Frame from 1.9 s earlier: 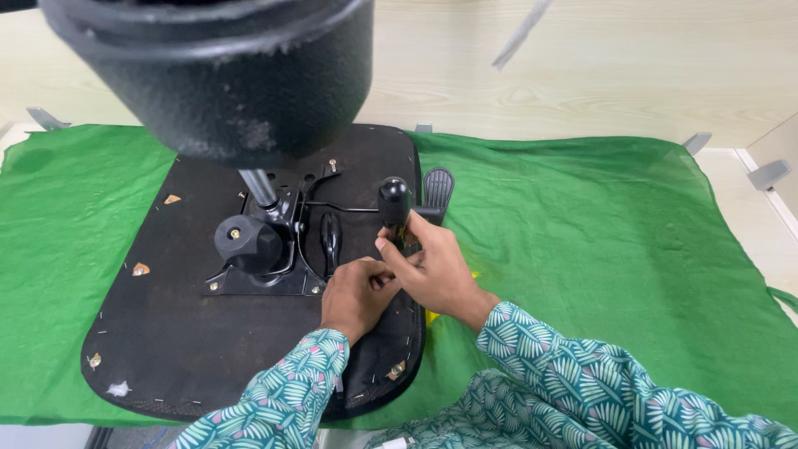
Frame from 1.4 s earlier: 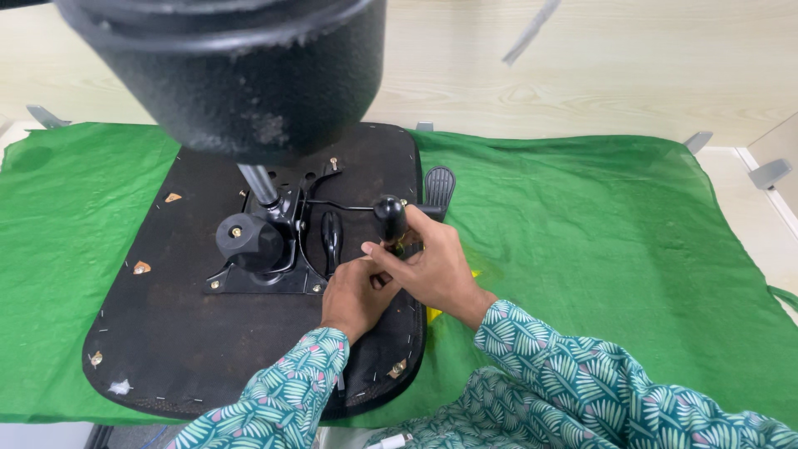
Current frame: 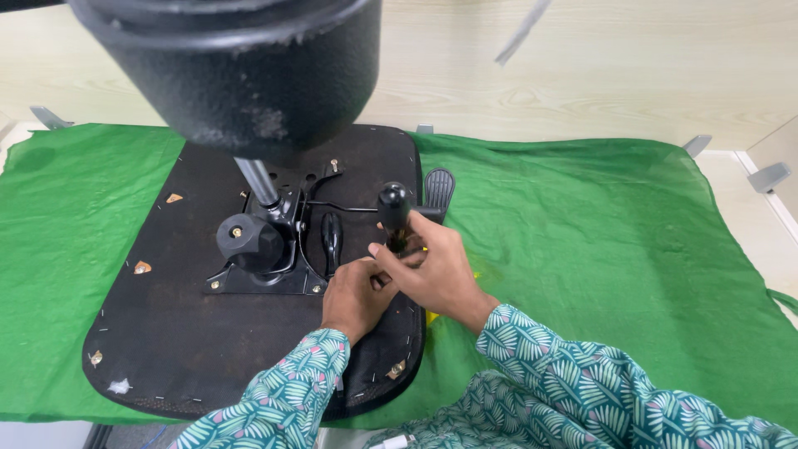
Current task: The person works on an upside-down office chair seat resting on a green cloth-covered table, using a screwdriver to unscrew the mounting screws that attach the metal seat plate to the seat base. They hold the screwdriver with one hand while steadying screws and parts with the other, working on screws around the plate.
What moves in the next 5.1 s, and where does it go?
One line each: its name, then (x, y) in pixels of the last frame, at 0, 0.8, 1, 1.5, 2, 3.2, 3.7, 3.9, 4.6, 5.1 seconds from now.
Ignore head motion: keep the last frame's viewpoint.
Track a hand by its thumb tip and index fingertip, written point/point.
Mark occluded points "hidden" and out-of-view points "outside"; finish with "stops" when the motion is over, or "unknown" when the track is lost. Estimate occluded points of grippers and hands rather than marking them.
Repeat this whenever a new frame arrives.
black-handled screwdriver: (395, 217) (409, 201) (408, 229) (401, 254) (402, 200) (400, 217) (386, 219) (389, 211) (433, 225) (432, 252)
left hand: (399, 282)/(389, 279) (401, 282)/(397, 274) (399, 285)/(392, 270) (389, 279)/(389, 270) (390, 281)/(389, 274) (391, 279)/(384, 278) (390, 281)/(383, 279) (390, 283)/(382, 280) (389, 287)/(390, 278) (377, 305)/(387, 275)
right hand: (377, 251)/(384, 230) (401, 221)/(400, 216) (395, 255)/(411, 261) (400, 275)/(404, 276) (388, 206)/(393, 217) (379, 234)/(382, 223) (360, 234)/(375, 227) (365, 231)/(378, 228) (413, 230)/(410, 231) (411, 258)/(406, 254)

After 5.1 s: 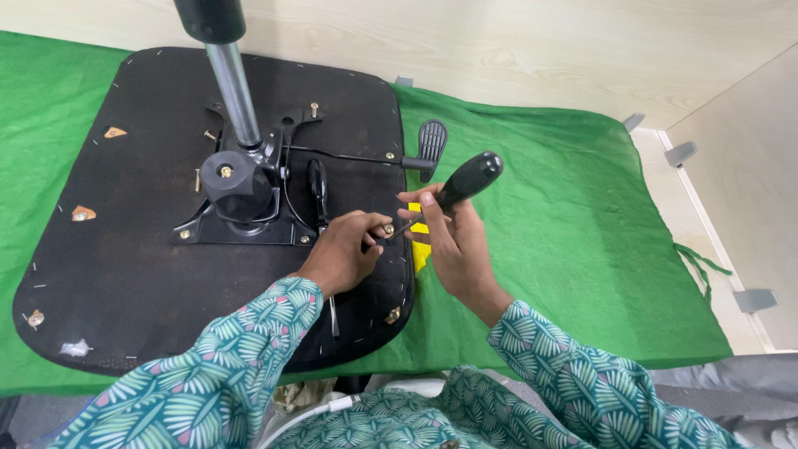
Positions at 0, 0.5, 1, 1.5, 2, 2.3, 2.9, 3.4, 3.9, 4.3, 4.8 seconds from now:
black-handled screwdriver: (449, 195) (441, 256) (436, 268) (430, 269) (430, 278) (423, 279) (415, 287) (433, 280) (433, 268) (463, 183) (446, 174)
left hand: (379, 249)/(390, 220) (390, 327)/(391, 306) (396, 326)/(392, 316) (397, 326)/(393, 315) (396, 323)/(385, 316) (399, 325)/(386, 317) (406, 329)/(389, 322) (408, 332)/(391, 326) (406, 330)/(388, 324) (406, 277)/(384, 254) (405, 244)/(398, 233)
right hand: (429, 199)/(420, 196) (419, 271)/(411, 266) (415, 284)/(404, 283) (410, 295)/(401, 280) (395, 311)/(402, 288) (393, 314)/(400, 292) (404, 323)/(401, 297) (404, 320)/(405, 303) (404, 310)/(402, 294) (444, 194)/(431, 191) (426, 186)/(415, 182)

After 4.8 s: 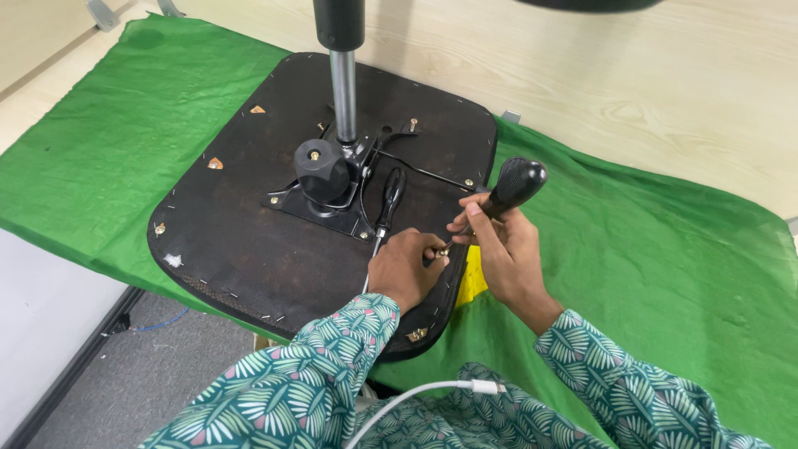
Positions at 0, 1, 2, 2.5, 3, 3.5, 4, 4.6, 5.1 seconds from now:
black-handled screwdriver: (496, 203) (467, 210) (478, 192) (495, 209) (489, 206) (485, 195) (475, 186) (392, 183) (385, 179)
left hand: (444, 262)/(441, 251) (449, 254)/(434, 254) (446, 254)/(441, 248) (448, 256)/(444, 248) (443, 258)/(441, 251) (440, 257)/(438, 253) (434, 261)/(430, 248) (361, 245)/(357, 229) (362, 239)/(357, 230)
right hand: (473, 210)/(465, 204) (439, 228)/(454, 206) (462, 210)/(462, 192) (459, 217)/(470, 203) (458, 212)/(458, 215) (462, 211)/(458, 190) (450, 198)/(453, 189) (371, 196)/(372, 185) (369, 201)/(368, 180)

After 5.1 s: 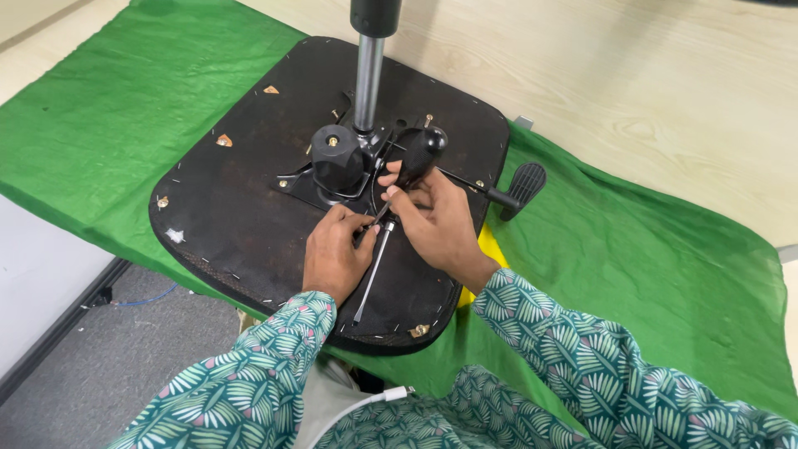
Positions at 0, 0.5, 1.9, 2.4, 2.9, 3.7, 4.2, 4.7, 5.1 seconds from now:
black-handled screwdriver: (410, 171) (408, 167) (476, 280) (475, 295) (474, 295) (462, 295) (452, 311) (483, 250) (431, 302)
left hand: (376, 230)/(371, 220) (374, 229)/(371, 221) (424, 344)/(421, 328) (431, 340)/(416, 329) (433, 333)/(417, 328) (433, 330)/(425, 309) (424, 332)/(419, 320) (436, 330)/(415, 327) (427, 342)/(429, 322)
right hand: (392, 191)/(392, 170) (382, 187)/(391, 176) (462, 300)/(450, 292) (434, 322)/(439, 293) (456, 330)/(442, 292) (442, 326)/(438, 301) (426, 341)/(440, 310) (472, 276)/(469, 262) (432, 329)/(440, 319)

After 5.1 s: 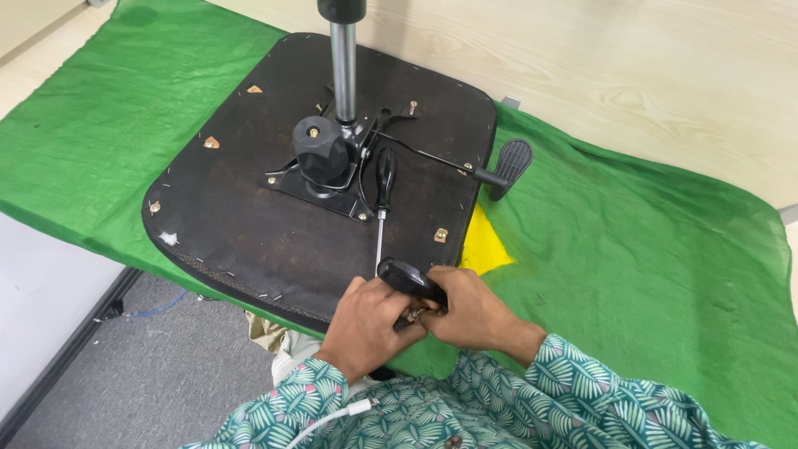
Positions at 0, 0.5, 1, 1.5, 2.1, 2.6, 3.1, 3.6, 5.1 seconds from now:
black-handled screwdriver: (423, 287) (426, 282) (422, 279) (424, 280) (433, 279) (444, 241) (437, 250) (455, 274) (433, 266)
left hand: (422, 327)/(422, 307) (425, 320)/(420, 303) (417, 332)/(423, 306) (426, 335)/(427, 308) (424, 319)/(423, 291) (424, 322)/(411, 319) stops
right hand: (426, 313)/(433, 303) (420, 304)/(438, 301) (416, 313)/(440, 303) (417, 318)/(438, 306) (422, 300)/(435, 296) (421, 255)/(430, 255) (408, 269)/(423, 264) (428, 298)/(433, 281) (420, 281)/(426, 277)

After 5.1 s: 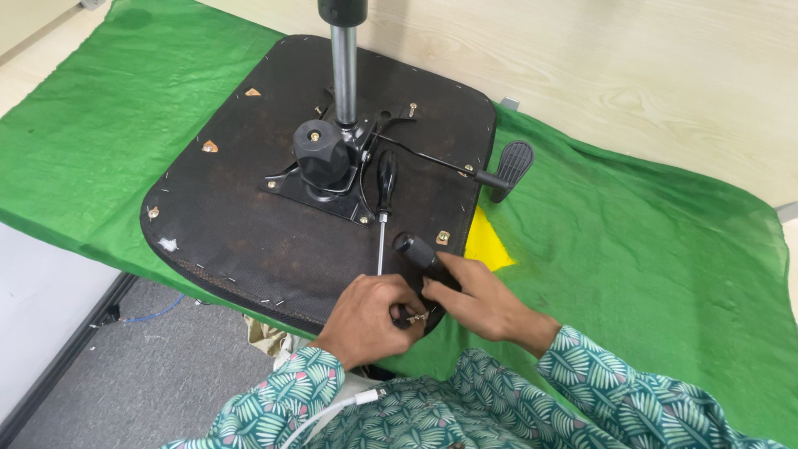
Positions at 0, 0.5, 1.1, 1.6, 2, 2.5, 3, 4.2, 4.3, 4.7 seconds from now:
black-handled screwdriver: (435, 269) (463, 245) (462, 266) (456, 271) (445, 228) (420, 228) (407, 224) stops
black-handled flat-blade screwdriver: (384, 211) (384, 211) (384, 211) (384, 211) (384, 211) (375, 214) (398, 220) (498, 230) (499, 235) (483, 242)
left hand: (415, 325)/(417, 317) (422, 327)/(420, 316) (420, 327)/(418, 317) (420, 328)/(407, 320) (421, 298)/(413, 291) (379, 248)/(362, 254) (394, 262)/(378, 269) (419, 331)/(418, 318) (420, 330)/(418, 319) (425, 326)/(414, 321)
right hand: (422, 284)/(428, 280) (439, 255)/(436, 253) (440, 294)/(424, 289) (415, 298)/(432, 288) (429, 244)/(440, 233) (410, 236)/(433, 211) (415, 217)/(414, 208) (488, 241)/(468, 238) (488, 245)/(466, 242) (448, 262)/(448, 254)

